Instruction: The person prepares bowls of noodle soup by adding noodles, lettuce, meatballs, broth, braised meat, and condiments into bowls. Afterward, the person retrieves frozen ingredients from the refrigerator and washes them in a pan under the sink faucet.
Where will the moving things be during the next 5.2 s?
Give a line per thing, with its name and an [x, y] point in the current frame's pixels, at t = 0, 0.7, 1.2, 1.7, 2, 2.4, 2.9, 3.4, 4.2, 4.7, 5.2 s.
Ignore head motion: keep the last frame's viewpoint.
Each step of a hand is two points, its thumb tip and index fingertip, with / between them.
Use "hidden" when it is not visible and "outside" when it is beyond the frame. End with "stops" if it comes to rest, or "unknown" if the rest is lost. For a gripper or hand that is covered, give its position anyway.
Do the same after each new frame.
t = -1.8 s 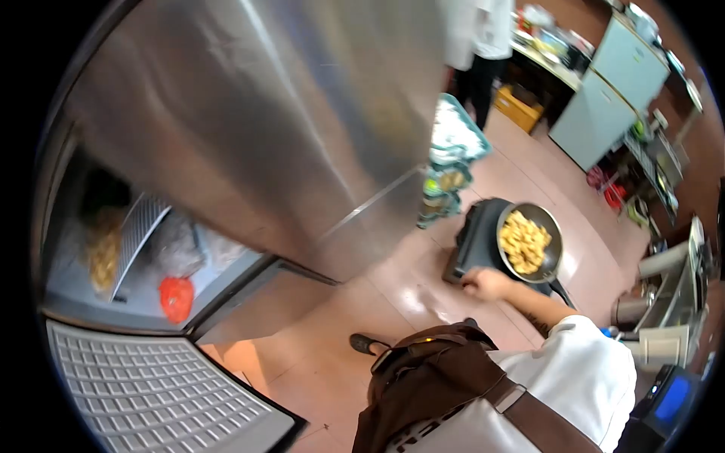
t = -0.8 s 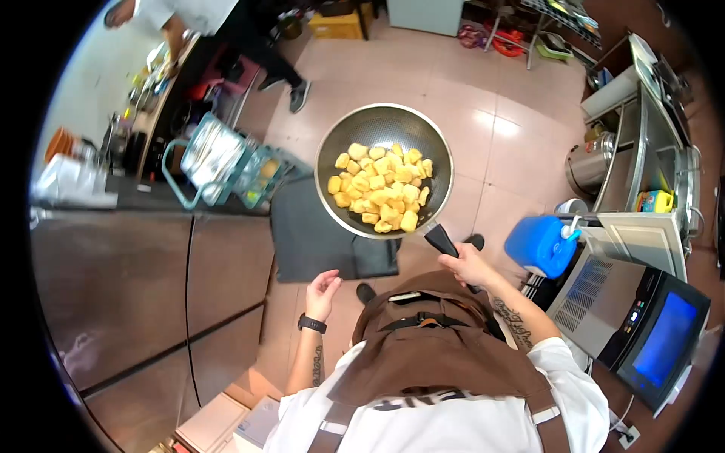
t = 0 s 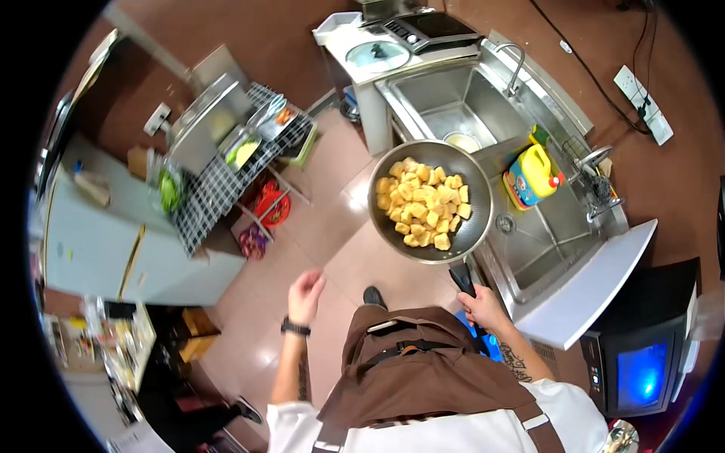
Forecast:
frying pan of yellow tofu puffs: [431, 202] [463, 100] [456, 85] [449, 79] [450, 72] [451, 75] [455, 72] [452, 67] [447, 61] [455, 74] [458, 79]
left hand: [321, 282]/[319, 275] [508, 92]/[513, 86] [461, 90]/[470, 91] [420, 72]/[427, 74] [421, 62]/[426, 64] [418, 60]/[415, 59] [405, 58]/[406, 58] [405, 60]/[406, 60] [407, 61]/[407, 61] [407, 64]/[406, 64] [415, 66]/[415, 66]
right hand: [455, 296]/[461, 300] [439, 141]/[441, 146] [421, 108]/[420, 112] [415, 104]/[413, 109] [417, 99]/[416, 104] [416, 100]/[416, 104] [417, 98]/[416, 102] [414, 96]/[415, 101] [413, 91]/[415, 95] [416, 101]/[418, 106] [416, 104]/[416, 111]

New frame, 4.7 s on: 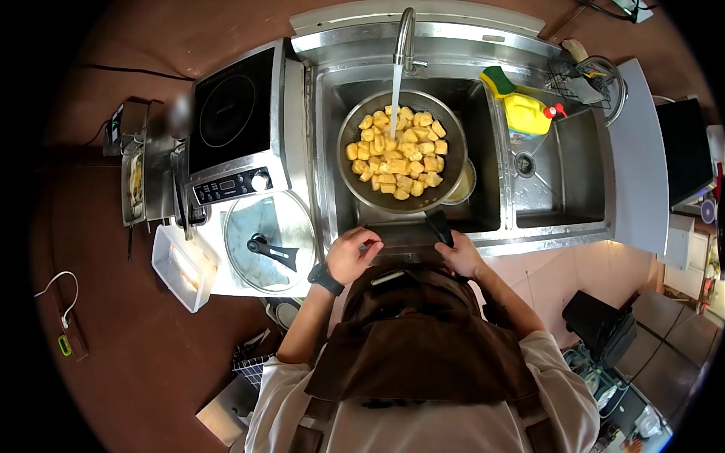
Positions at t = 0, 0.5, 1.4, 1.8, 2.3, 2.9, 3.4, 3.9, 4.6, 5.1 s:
frying pan of yellow tofu puffs: [402, 151] [413, 153] [404, 155] [405, 157] [408, 158] [411, 158] [419, 160] [401, 148] [394, 145] [436, 179]
glass lid with black handle: [268, 242] [268, 242] [268, 242] [268, 242] [268, 242] [268, 242] [268, 242] [268, 242] [334, 263] [377, 282]
chrome faucet handle: [420, 65] [420, 65] [420, 65] [420, 65] [420, 65] [418, 60] [415, 57] [453, 70] [543, 118] [543, 118]
left hand: [379, 244]/[376, 243] [389, 233]/[387, 230] [382, 87]/[380, 84] [418, 74]/[411, 71] [426, 74]/[424, 79] [402, 73]/[402, 79] [398, 52]/[403, 56] [317, 103]/[327, 95] [373, 303]/[354, 294] [428, 312]/[421, 311]
right hand: [437, 246]/[444, 246] [441, 248]/[447, 250] [442, 250]/[447, 247] [440, 251]/[446, 249] [443, 254]/[450, 252] [437, 259]/[441, 256] [431, 262]/[434, 261] [460, 265]/[461, 257] [520, 250]/[524, 246] [518, 244]/[525, 242]

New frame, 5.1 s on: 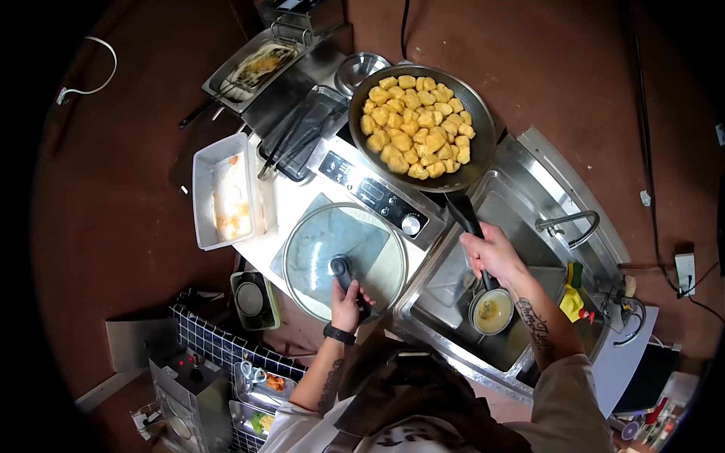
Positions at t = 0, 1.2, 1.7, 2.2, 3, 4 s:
frying pan of yellow tofu puffs: [421, 128] [435, 187] [431, 187] [429, 186] [411, 152] [338, 68]
glass lid with black handle: [344, 264] hidden hidden [300, 141] [300, 141] [275, 150]
chrome faucet handle: [555, 232] [489, 139] [490, 140] [490, 140] [479, 127] [479, 127]
left hand: [357, 281]/[353, 277] [481, 129]/[495, 131] [486, 135]/[487, 139] [488, 143]/[490, 147] [416, 107]/[428, 107] [269, 158]/[271, 159]
right hand: [461, 238]/[470, 244] [409, 256]/[417, 261] [408, 252]/[416, 256] [407, 254]/[414, 258] [393, 238]/[399, 241] [343, 99]/[347, 98]

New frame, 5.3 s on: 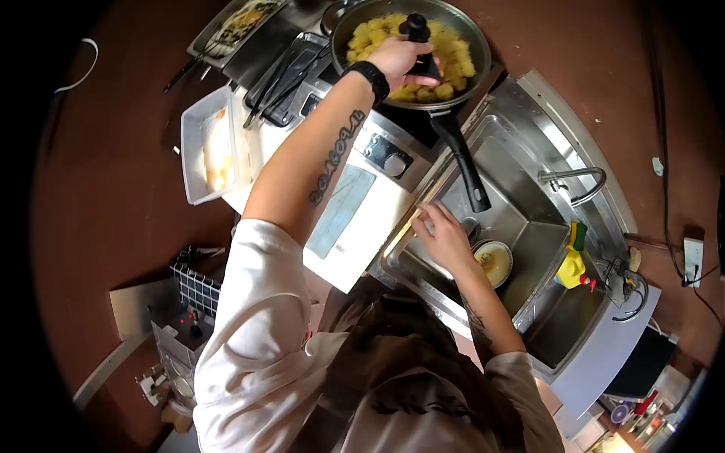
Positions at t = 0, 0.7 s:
left hand: [430, 44]/[429, 48] [339, 316]/[334, 301]
right hand: [415, 223]/[419, 210] [367, 191]/[374, 158]

